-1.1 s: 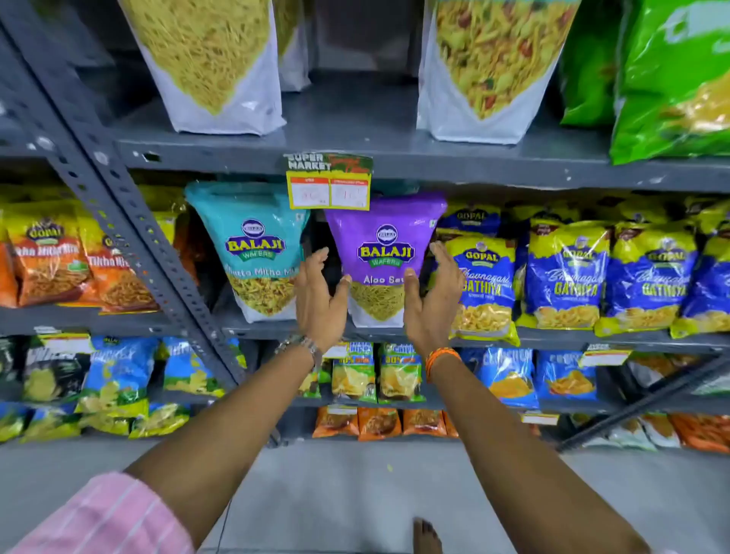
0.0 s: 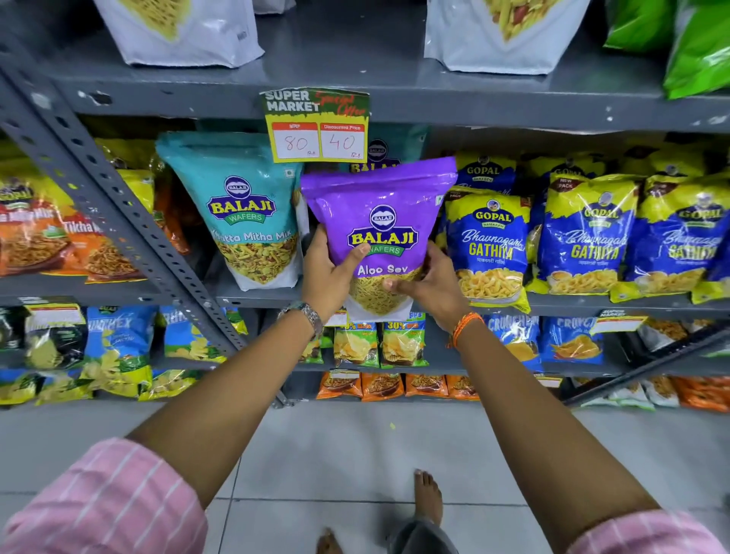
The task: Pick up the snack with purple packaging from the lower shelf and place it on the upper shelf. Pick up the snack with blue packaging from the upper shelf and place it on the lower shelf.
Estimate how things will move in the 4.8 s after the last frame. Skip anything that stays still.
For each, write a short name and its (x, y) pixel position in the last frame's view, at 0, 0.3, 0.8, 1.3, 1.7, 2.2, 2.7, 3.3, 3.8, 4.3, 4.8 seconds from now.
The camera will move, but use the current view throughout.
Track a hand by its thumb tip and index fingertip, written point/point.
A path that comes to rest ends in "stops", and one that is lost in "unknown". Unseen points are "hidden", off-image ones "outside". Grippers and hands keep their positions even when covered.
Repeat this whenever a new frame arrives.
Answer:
purple Balaji Aloo Sev packet: (380, 243) (377, 255) (352, 6) outside outside outside stops
teal-blue Balaji Khatta Mitha Mix packet: (504, 23) (504, 23) (504, 23) (504, 23) (504, 23) (504, 23) outside outside (522, 48) (394, 256) (375, 227)
left hand: (364, 246)/(343, 227) (358, 260)/(332, 236) outside outside outside outside outside (618, 16)/outside (539, 194)/(461, 87) (398, 323)/(360, 276) (383, 280)/(341, 244)
right hand: (384, 285)/(404, 249) (383, 311)/(403, 261) (390, 122)/(428, 13) outside outside outside outside outside (644, 39)/outside (420, 277)/(441, 231) (395, 234)/(405, 206)

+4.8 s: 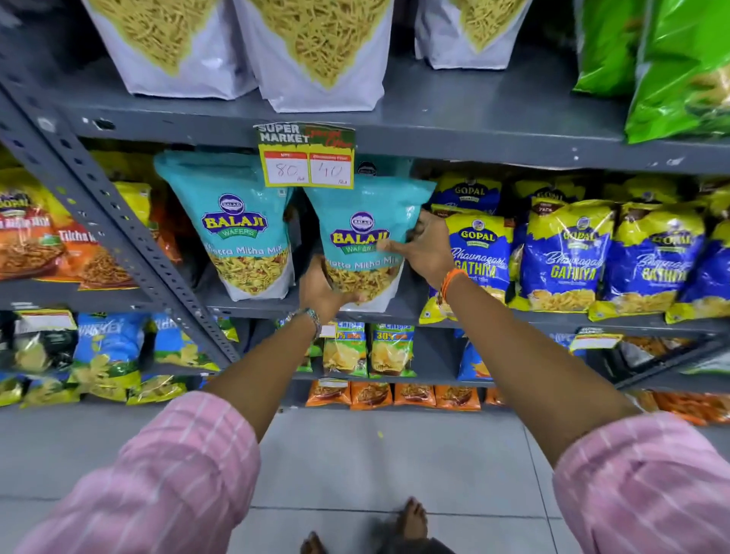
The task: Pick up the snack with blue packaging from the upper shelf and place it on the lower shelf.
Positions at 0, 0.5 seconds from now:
right hand: (382, 252)/(392, 225) (385, 229)/(403, 229)

